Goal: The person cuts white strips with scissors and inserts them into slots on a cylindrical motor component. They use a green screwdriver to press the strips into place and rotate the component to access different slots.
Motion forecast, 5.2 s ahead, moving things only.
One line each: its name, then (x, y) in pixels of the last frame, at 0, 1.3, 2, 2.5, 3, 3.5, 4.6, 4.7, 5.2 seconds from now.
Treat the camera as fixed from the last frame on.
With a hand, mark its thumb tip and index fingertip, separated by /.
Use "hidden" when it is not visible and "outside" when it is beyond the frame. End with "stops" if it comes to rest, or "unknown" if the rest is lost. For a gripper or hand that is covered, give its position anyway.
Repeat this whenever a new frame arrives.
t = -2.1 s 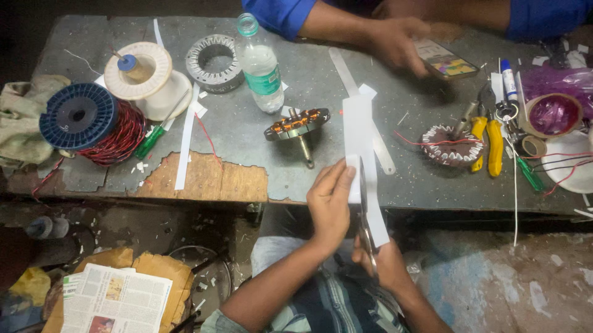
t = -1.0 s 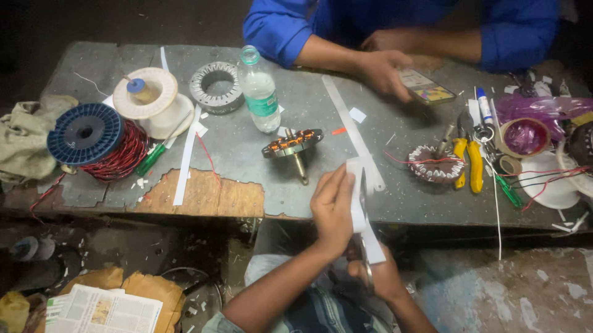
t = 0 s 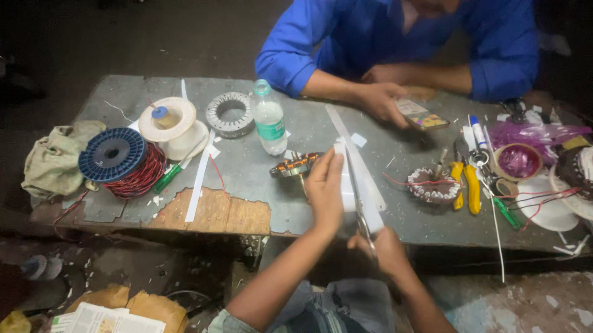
large metal scissors: (360, 213) (379, 270) (340, 268) (339, 269) (338, 270) (389, 223) (386, 198) stops
green screwdriver: (502, 209) (502, 209) (502, 209) (502, 209) (502, 209) (502, 209) (567, 225) (541, 227) (413, 241)
copper-wound motor stator with shaft: (295, 166) (295, 166) (295, 166) (295, 166) (295, 166) (295, 166) (295, 166) (295, 166) (312, 162)
white insulation strip: (346, 180) (359, 189) (363, 195) (361, 194) (359, 190) (382, 183) stops
white insulation strip: (368, 199) (351, 165) stops
small white insulation piece: hidden hidden hidden hidden (317, 221) (331, 222) (365, 216) stops
left hand: (339, 158)/(337, 147) (324, 243)/(325, 234) (318, 223)/(318, 213) (318, 221)/(319, 214) (315, 220)/(317, 213) (328, 219)/(331, 212) (343, 207)/(347, 197) (332, 191)/(333, 182) (315, 171)/(322, 150)
right hand: (355, 240)/(356, 244) (373, 310)/(378, 308) (340, 302)/(345, 299) (335, 302)/(343, 301) (338, 301)/(341, 298) (387, 255)/(398, 242) (568, 235)/(575, 234) (571, 250)/(575, 246) (409, 244)/(408, 225)

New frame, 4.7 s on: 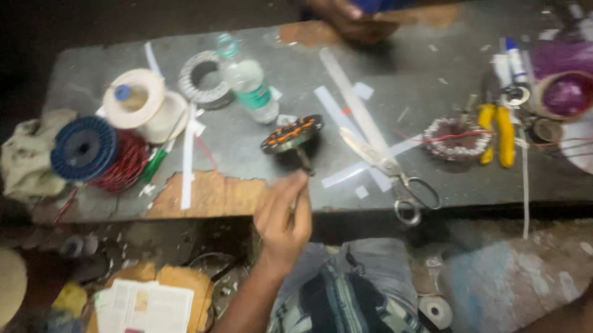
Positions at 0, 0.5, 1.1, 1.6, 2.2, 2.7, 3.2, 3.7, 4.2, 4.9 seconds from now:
green screwdriver: (567, 188) (410, 219) (359, 196) (320, 190) (346, 210) (346, 195) (372, 140) stops
copper-wound motor stator with shaft: (292, 135) (291, 136) (303, 193) (306, 192) (307, 194) (307, 196) (304, 193) (299, 191) (307, 193) (309, 194)
small white insulation piece: (361, 192) (361, 192) (361, 192) (361, 192) (361, 192) (361, 192) (361, 192) (356, 213) (307, 193) (302, 199)
left hand: (303, 183)/(302, 174) (288, 155)/(291, 130) (291, 215)/(277, 192) (294, 214)/(285, 186) (294, 210)/(287, 189) (298, 211)/(291, 190) (295, 207)/(288, 187) (290, 205)/(283, 186) (296, 209)/(287, 187) (294, 209)/(288, 191)
right hand: outside (406, 222)/(405, 199) (352, 203)/(360, 174) (311, 203)/(316, 173) (337, 210)/(344, 191) (337, 202)/(336, 184) (378, 145)/(384, 129) (353, 223)/(354, 215) (318, 196)/(311, 189) (307, 207)/(301, 205)

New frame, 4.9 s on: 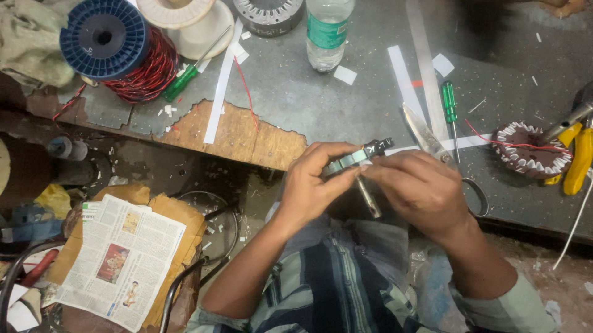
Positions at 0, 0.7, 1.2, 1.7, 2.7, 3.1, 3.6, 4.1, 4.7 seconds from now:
green screwdriver: (451, 115) (451, 115) (451, 115) (451, 115) (447, 239) (421, 226) (402, 232) (506, 168) (485, 137)
copper-wound motor stator with shaft: (353, 158) (353, 159) (355, 162) (359, 189) (356, 161) (355, 160) (353, 160) (348, 155) (338, 114)
brown stator with white inserts and red wire: (531, 151) (531, 151) (531, 151) (531, 151) (531, 151) (531, 151) (531, 151) (531, 151) (555, 135)
left hand: (355, 171)/(354, 149) (355, 173)/(350, 148) (355, 176)/(351, 152) (356, 213)/(361, 188) (357, 174)/(352, 148) (357, 172)/(353, 149) (356, 174)/(352, 151) (347, 174)/(345, 147) (343, 131)/(351, 110)
right hand: (374, 173)/(372, 169) (367, 169)/(365, 148) (370, 170)/(367, 149) (375, 200)/(376, 186) (417, 221)/(433, 222) (397, 208)/(412, 213) (387, 205)/(387, 207) (468, 164)/(501, 151) (480, 151)/(490, 137)

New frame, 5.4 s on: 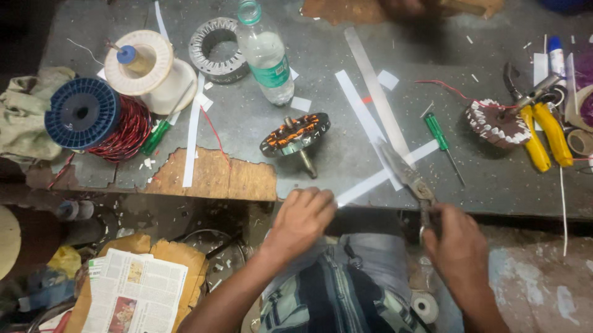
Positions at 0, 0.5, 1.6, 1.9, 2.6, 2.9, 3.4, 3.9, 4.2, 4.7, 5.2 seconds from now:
large metal scissors: (419, 188) (406, 204) (365, 242) (365, 242) (367, 243) (367, 243) (412, 216) (364, 247) (365, 246) (365, 246) (407, 220)
white insulation strip: (385, 175) (332, 230) (338, 198) (338, 199) (342, 199) (341, 199) (371, 249) (336, 200) (332, 202) (340, 201) (369, 247)
left hand: (328, 217)/(334, 200) (324, 237)/(333, 218) (324, 205)/(325, 195) (325, 206)/(326, 196) (334, 204)/(334, 194) (335, 204)/(336, 194) (358, 254)/(365, 242) (323, 208)/(323, 197) (322, 208)/(323, 197) (334, 205)/(334, 196) (361, 256)/(367, 243)
right hand: (426, 231)/(438, 209) (377, 240)/(376, 232) (372, 280)/(371, 278) (374, 280)/(375, 282) (376, 281)/(375, 280) (371, 279)/(375, 280) (382, 256)/(383, 255) (369, 281)/(372, 279) (369, 281)/(372, 280) (371, 284)/(374, 281) (378, 256)/(380, 257)

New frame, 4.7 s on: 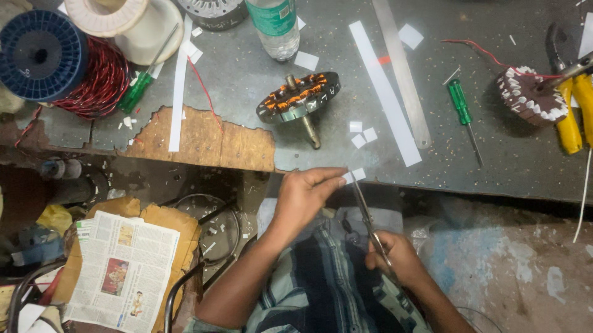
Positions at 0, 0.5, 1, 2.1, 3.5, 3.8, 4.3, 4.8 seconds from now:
large metal scissors: (368, 221) (417, 198) (368, 219) (368, 220) (365, 220) (365, 220) (419, 192) (422, 190)
white insulation strip: (350, 177) (376, 226) (346, 175) (347, 176) (346, 174) (347, 174) (363, 223) (367, 216)
left hand: (342, 180)/(342, 170) (366, 235)/(374, 222) (332, 180)/(332, 168) (340, 184)/(343, 175) (338, 177)/(339, 168) (340, 177)/(340, 171) (350, 224)/(358, 215) (344, 215)/(351, 205)
right hand: (371, 259)/(375, 257) (383, 234)/(384, 234) (370, 255)/(371, 251) (363, 253)/(372, 249) (367, 253)/(368, 250) (364, 254)/(370, 252) (381, 229)/(380, 228) (383, 228)/(382, 229)

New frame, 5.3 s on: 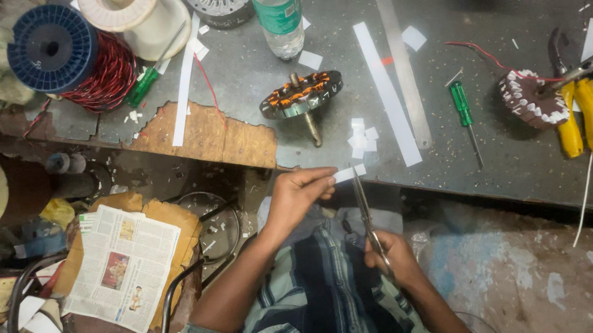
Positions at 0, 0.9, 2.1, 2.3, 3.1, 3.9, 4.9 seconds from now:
large metal scissors: (366, 217) (364, 219) (361, 220) (361, 219) (392, 205) (382, 220) (442, 182)
white insulation strip: (346, 174) (348, 173) (344, 173) (341, 173) hidden (374, 170) (374, 165)
left hand: (330, 181)/(333, 170) (338, 177)/(341, 167) (335, 176)/(339, 168) (335, 175)/(339, 167) (365, 187)/(368, 157) (369, 173)/(372, 158) (366, 168)/(371, 155)
right hand: (367, 253)/(370, 252) (365, 256)/(371, 254) (359, 255)/(366, 255) (362, 254)/(367, 256) (381, 240)/(383, 237) (374, 264)/(375, 252) (424, 230)/(453, 212)

